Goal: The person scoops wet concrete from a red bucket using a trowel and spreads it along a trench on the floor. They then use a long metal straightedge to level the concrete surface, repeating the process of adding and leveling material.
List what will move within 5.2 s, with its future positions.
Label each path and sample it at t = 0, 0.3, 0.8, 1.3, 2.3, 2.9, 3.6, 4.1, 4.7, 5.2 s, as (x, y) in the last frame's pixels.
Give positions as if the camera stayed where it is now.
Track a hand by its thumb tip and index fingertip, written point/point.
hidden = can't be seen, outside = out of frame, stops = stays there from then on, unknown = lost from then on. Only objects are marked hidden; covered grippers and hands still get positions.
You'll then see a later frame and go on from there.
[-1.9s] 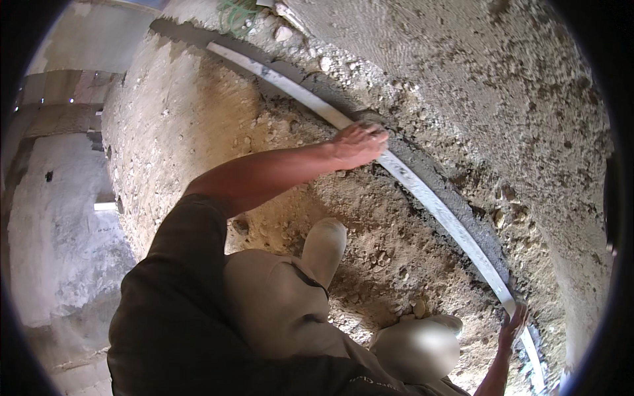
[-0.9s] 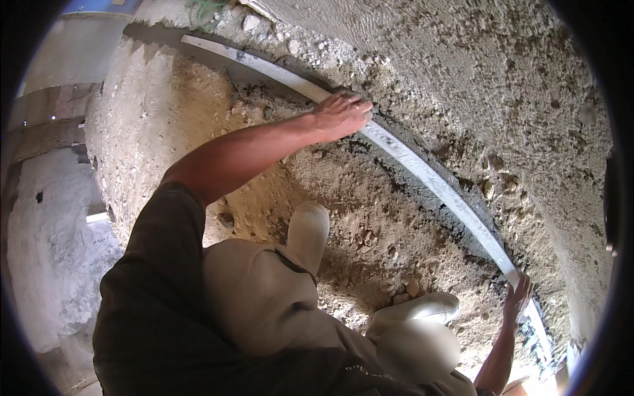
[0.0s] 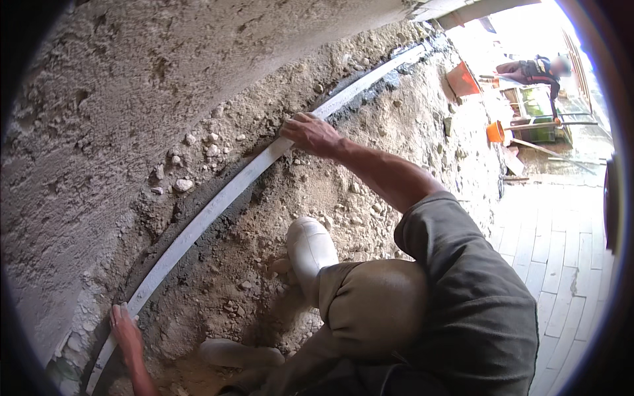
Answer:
long metal straightedge: (226, 196) (228, 194) (234, 197) (239, 197) (229, 205) (228, 207) (226, 199) (228, 252) hidden hidden
left hand: (134, 318)/(123, 303) (134, 321)/(122, 306) (137, 322)/(126, 306) (139, 318)/(128, 301) (136, 328)/(126, 312) (139, 324)/(127, 308) (137, 321)/(127, 304) (147, 365)/(135, 351) outside unknown
right hand: (291, 144)/(278, 130) (289, 142)/(277, 132) (295, 148)/(283, 135) (300, 143)/(290, 132) (294, 155)/(285, 141) (296, 154)/(286, 141) (300, 141)/(289, 129) (328, 174)/(319, 159) (576, 267)/(586, 249) unknown

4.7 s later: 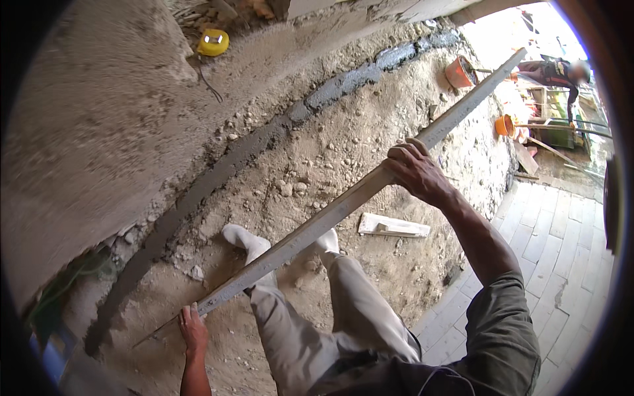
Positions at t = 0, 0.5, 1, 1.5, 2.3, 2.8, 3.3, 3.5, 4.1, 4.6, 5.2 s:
long metal straightedge: (332, 214) outside hidden hidden outside outside outside outside outside stops
left hand: (201, 317)/(193, 304) outside (286, 390)/(273, 388) (268, 393)/(248, 388) (278, 394)/(263, 384) outside/(252, 384) outside outside outside (350, 312)/(339, 316) (486, 122)/(474, 122)
right hand: (393, 179)/(385, 164) (579, 220)/(589, 202) unknown

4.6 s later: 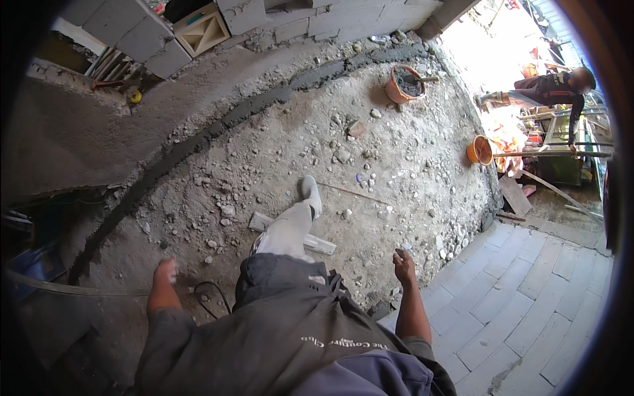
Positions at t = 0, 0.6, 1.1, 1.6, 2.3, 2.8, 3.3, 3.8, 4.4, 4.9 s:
red bucket of concrete: (404, 85) (404, 85) (404, 85) (405, 84) (360, 101) (265, 173) (262, 182) (261, 173) (260, 184) (262, 187)
wooden-handled trowel: (418, 80) (418, 80) (418, 80) (415, 80) (380, 88) (298, 144) (251, 159) (263, 152) (243, 152) (217, 126)
left hand: (172, 255)/(174, 260) (341, 121)/(336, 124) (377, 121)/(368, 125) (403, 89)/(403, 95) (360, 105)/(360, 106) (273, 173)/(273, 174) (261, 215)/(265, 213) (256, 196)/(266, 199) (249, 217)/(258, 214) (252, 220)/(256, 216)
right hand: (395, 254)/(396, 250) (428, 220)/(431, 216) (439, 90)/(442, 81) (423, 89)/(423, 86) (399, 95)/(397, 93) (320, 145)/(310, 144) (259, 154)/(257, 152) (267, 149)/(265, 151) (253, 135)/(253, 135) (226, 122)/(221, 117)

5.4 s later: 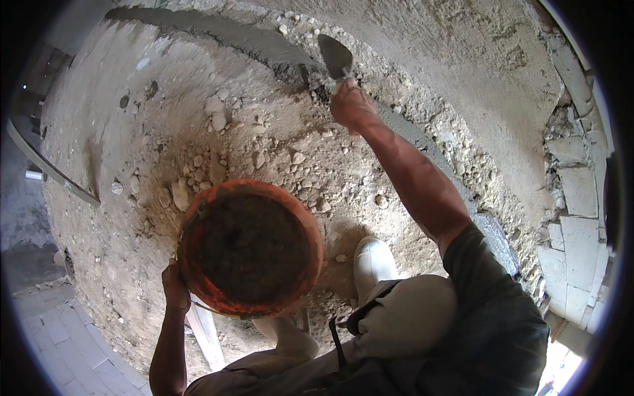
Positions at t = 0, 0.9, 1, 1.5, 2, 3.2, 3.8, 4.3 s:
red bucket of concrete: (250, 247) (248, 246) (254, 245) (266, 242) (265, 253) (257, 243) stops
wooden-handled trowel: (340, 65) (384, 133) (384, 131) (366, 108) (343, 221) (405, 107) (400, 129) (392, 118)
left hand: (171, 260)/(185, 257) (172, 255)/(190, 254) (173, 256)/(191, 259) (182, 257)/(196, 270) (200, 268)/(215, 284) (175, 256)/(189, 265) stops
right hand: (338, 96)/(348, 96) (371, 160)/(372, 164) (402, 173)/(393, 174) (385, 136)/(386, 133) (393, 244)/(396, 229) (402, 149)/(401, 139) (408, 155)/(410, 165) (412, 155)/(416, 153)

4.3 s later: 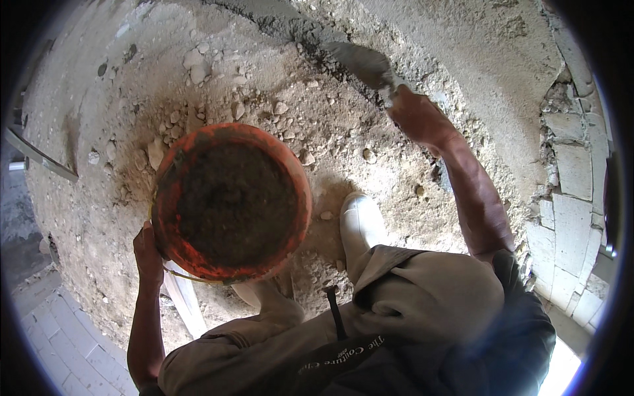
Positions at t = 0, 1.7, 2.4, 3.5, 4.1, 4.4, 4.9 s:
red bucket of concrete: (232, 203) (253, 210) (234, 206) (233, 206) (231, 206) (199, 202) (129, 230)
wooden-handled trowel: (371, 69) (306, 198) (433, 125) (423, 151) (257, 201) (251, 201) (251, 201)
left hand: (146, 222)/(163, 233) (160, 232)/(173, 251) (142, 225)/(155, 244) (139, 219)/(154, 230) (147, 230)/(156, 235) (142, 256)/(148, 261) outside
right hand: (393, 107)/(398, 106) (351, 224)/(355, 215) (435, 143)/(426, 154) (418, 168)/(407, 179) (313, 252)/(294, 220) (358, 156)/(355, 147) (485, 324)/(487, 315)

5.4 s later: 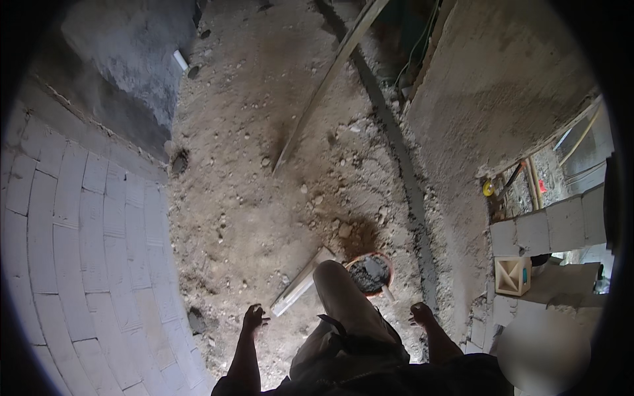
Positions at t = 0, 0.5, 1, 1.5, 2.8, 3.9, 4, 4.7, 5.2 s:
long metal straightedge: (337, 67) (337, 67) (375, 19) (371, 9) (420, 192) (413, 205) (410, 207) (408, 213) (400, 195)
left hand: (261, 308)/(260, 305) (290, 95)/(287, 88) (363, 11)/(368, 17) outside (422, 146)/(432, 145) (412, 160)/(417, 157) (411, 164)/(416, 159) (403, 172)/(409, 169) (401, 175)/(407, 173)
right hand: (412, 307)/(412, 308) (405, 289)/(404, 292) (375, 263)/(373, 265) (237, 258)/(234, 258) unknown

